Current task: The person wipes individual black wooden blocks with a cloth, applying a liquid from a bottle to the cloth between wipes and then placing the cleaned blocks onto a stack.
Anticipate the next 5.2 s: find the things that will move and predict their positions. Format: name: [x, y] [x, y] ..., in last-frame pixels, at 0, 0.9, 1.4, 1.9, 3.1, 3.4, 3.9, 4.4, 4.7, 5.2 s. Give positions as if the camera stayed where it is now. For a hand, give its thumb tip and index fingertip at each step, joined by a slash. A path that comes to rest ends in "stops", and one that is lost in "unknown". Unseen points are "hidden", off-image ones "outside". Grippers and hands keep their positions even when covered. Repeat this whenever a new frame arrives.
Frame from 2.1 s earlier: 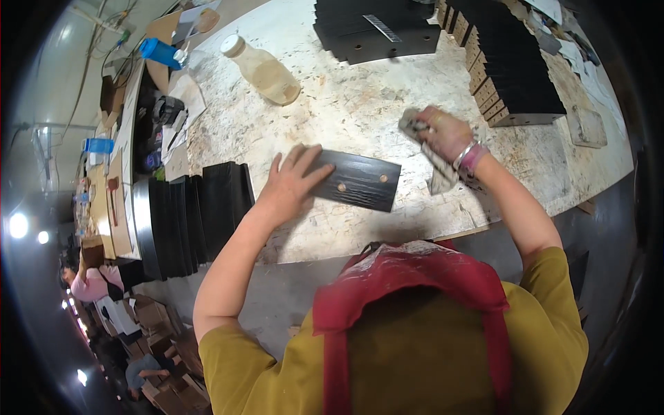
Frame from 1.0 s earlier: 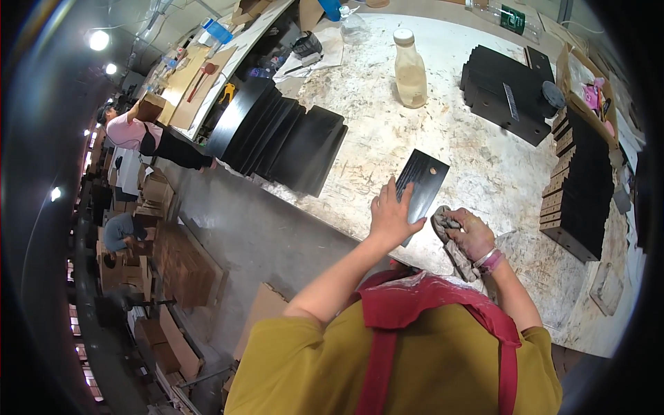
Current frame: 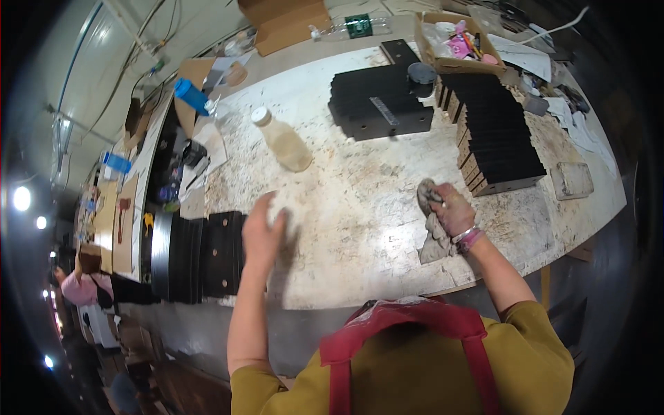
dirty gray cloth: [432, 213] [425, 217] [430, 234] [455, 242] [428, 198] [381, 194] [417, 178] [390, 182] [411, 171] [432, 188]
thin metal blade: [384, 111] [417, 102] [555, 158] [566, 171] stops
black wooden block with three holes: [391, 124] [391, 124] [391, 124] [391, 124] [371, 219] [356, 234] [364, 228] [356, 230] stops
left hand: [283, 214]/[273, 194] [406, 84]/[407, 87] [550, 139]/[549, 139] [550, 147]/[547, 142] [336, 220]/[337, 217] [337, 234]/[341, 230] [338, 235]/[339, 230] [338, 236]/[340, 231] [340, 235]/[340, 230] [295, 160]/[258, 148]
right hand: [429, 207]/[427, 190] [422, 210]/[425, 196] [423, 235]/[424, 222] [448, 237]/[446, 224] [417, 179]/[418, 163] [386, 199]/[380, 196] [411, 187]/[407, 178] [394, 189]/[386, 186] [415, 175]/[412, 169] [438, 189]/[443, 167]

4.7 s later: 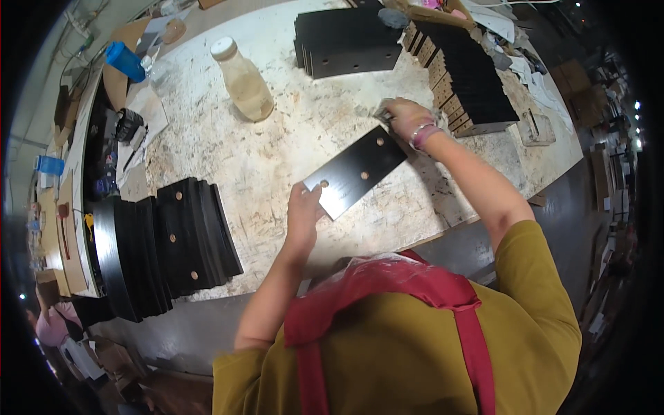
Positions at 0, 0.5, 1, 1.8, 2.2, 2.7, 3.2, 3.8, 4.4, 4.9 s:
dirty gray cloth: [388, 114] [410, 131] [401, 158] [398, 142] [422, 147] [372, 167] [359, 165] [362, 207] [361, 173] [432, 158]
plastic bottle with white cap: [245, 82] [245, 82] [339, 120] [259, 81] [238, 97] stops
black wooden block with three holes: [356, 172] [358, 176] [358, 176] [358, 176] [358, 176] [351, 178] [342, 180] [359, 175] [356, 178] [362, 175]
left hand: [319, 188]/[316, 183] [259, 105]/[212, 96] [311, 135]/[332, 98] [273, 103]/[239, 79] [307, 192]/[269, 151] [334, 219]/[313, 176] [335, 218]/[307, 173] [333, 217]/[309, 175] [334, 217]/[308, 176] [334, 213]/[315, 174]
right hand: [394, 118]/[388, 112] [417, 132]/[421, 111] [415, 139]/[402, 123] [396, 140]/[388, 120] [418, 132]/[418, 119] [376, 145]/[368, 135] [359, 144]/[347, 139] [349, 199]/[339, 196] [359, 187]/[346, 184] [439, 152]/[439, 137]

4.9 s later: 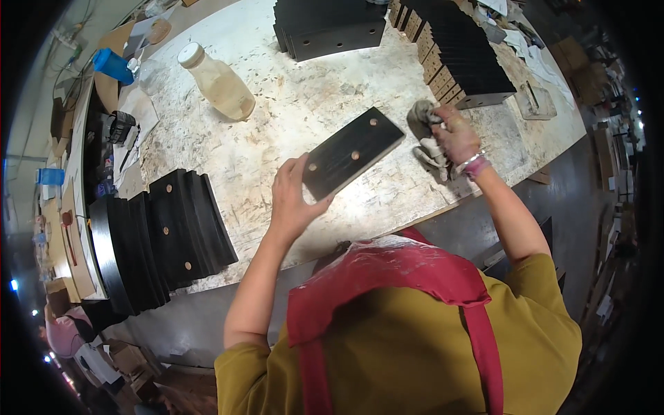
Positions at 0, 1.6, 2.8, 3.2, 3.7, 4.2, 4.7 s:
dirty gray cloth: [426, 133] [335, 125] [394, 133] [391, 133] [393, 157] [348, 233] [269, 248]
black wooden block with three holes: [171, 229] [171, 229] [172, 209] [185, 224] [206, 231] [237, 302] [177, 240]
black wooden block with three holes: [351, 154] [327, 175] [327, 167] stops
left hand: [325, 194]/[303, 155] [300, 193]/[331, 184] [177, 248]/[161, 240] [171, 252]/[183, 243] [188, 268]/[172, 244] [223, 200]/[211, 179] [205, 238]/[183, 221]
right hand: [434, 127]/[432, 111] [348, 151]/[336, 143] [400, 135]/[393, 120] [400, 134]/[392, 120] [391, 155]/[374, 126] [305, 247]/[315, 225] [239, 258]/[240, 261]

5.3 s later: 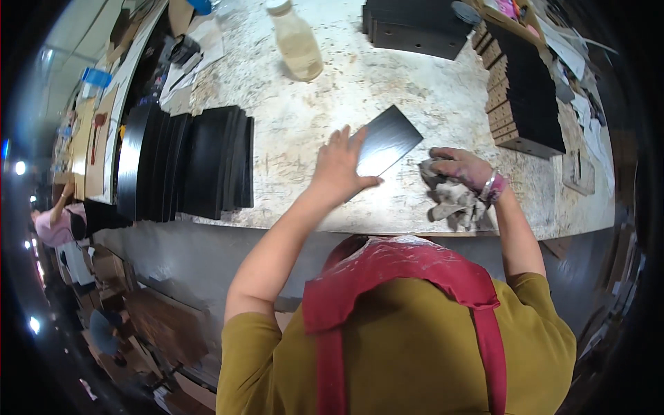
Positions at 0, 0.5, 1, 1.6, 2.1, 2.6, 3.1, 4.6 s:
dirty gray cloth: [451, 195] [450, 194] [471, 170] [426, 82] [461, 148] [466, 104] [404, 118] [387, 112]
black wooden block with three holes: [380, 145] [280, 138] [210, 149] stops
black wooden block with three holes: [417, 41] [417, 41] [417, 41] [407, 41] [397, 124] [406, 145] [399, 142] [386, 150]
left hand: [369, 179]/[359, 133] [280, 168]/[260, 133] [292, 127]/[285, 104] [384, 50]/[365, 35] [361, 123]/[364, 121] [367, 153]/[371, 146] [367, 154]/[373, 145] [356, 192]/[339, 141]
right hand: [435, 166]/[432, 156] [441, 170]/[431, 165] [475, 152]/[479, 140] [440, 70]/[459, 58] [469, 126]/[470, 106] [459, 112]/[456, 99] [413, 144]/[404, 128] [395, 123]/[393, 122]

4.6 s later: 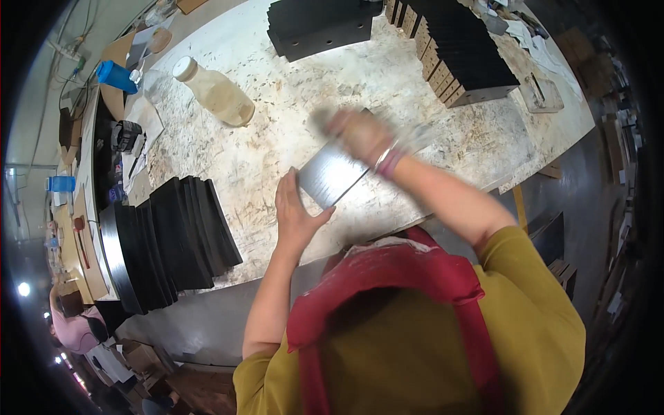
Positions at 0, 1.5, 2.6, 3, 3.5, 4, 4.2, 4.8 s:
dirty gray cloth: [332, 122] [386, 77] [393, 93] [414, 111] [439, 124] [344, 134] [363, 111] [366, 144]
black wooden block with three holes: [342, 162] [171, 234] stops
black wooden block with three holes: [328, 38] [327, 44] [368, 159] [361, 154] [344, 158] [347, 160] stops
left hand: [331, 210]/[295, 170] [315, 55]/[285, 54] [326, 176]/[331, 162] [324, 173]/[328, 164] [310, 199]/[320, 181] [336, 209]/[303, 170] stops
right hand: [344, 130]/[342, 129] [398, 60]/[404, 42] [391, 112]/[383, 102] [417, 125]/[415, 114] [441, 116]/[442, 108] [362, 149]/[350, 142] [370, 135]/[359, 129] [380, 164]/[366, 160]

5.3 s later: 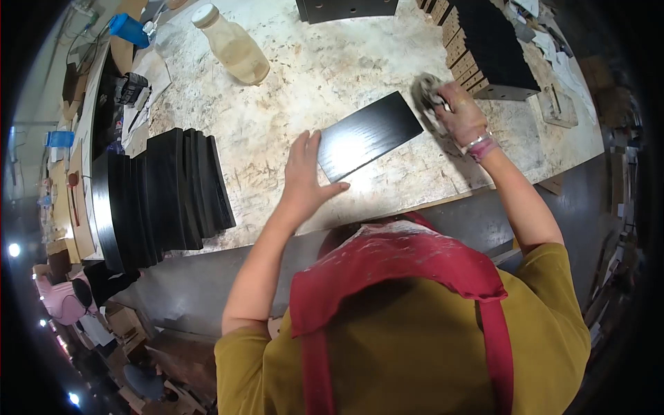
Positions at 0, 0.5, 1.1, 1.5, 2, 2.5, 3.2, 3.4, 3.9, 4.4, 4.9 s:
dirty gray cloth: [428, 102] [397, 106] [392, 104] [391, 103] [391, 103] [393, 103] [392, 102] [391, 103] [414, 96] [427, 101] [423, 111]
black wooden block with three holes: [367, 137] [357, 147] [356, 144] [357, 141] [357, 142] [356, 143] [359, 142] [357, 143] [362, 143] [368, 140] [356, 112]
left hand: [339, 180]/[315, 133] [325, 185]/[310, 179] [336, 184]/[323, 197] [349, 175]/[338, 186] [359, 163]/[346, 172] [337, 178]/[327, 186] [375, 157]/[364, 164] [387, 151]/[378, 159] [337, 200]/[310, 142] [342, 186]/[318, 141] [314, 148]/[310, 138]
right hand: [434, 107]/[431, 95] [404, 122]/[403, 103] [399, 124]/[400, 105] [396, 124]/[398, 105] [397, 124]/[398, 105] [398, 122]/[399, 103] [397, 123]/[399, 105] [398, 124]/[398, 105] [413, 122]/[411, 105] [421, 118]/[417, 110] [430, 110]/[432, 92]

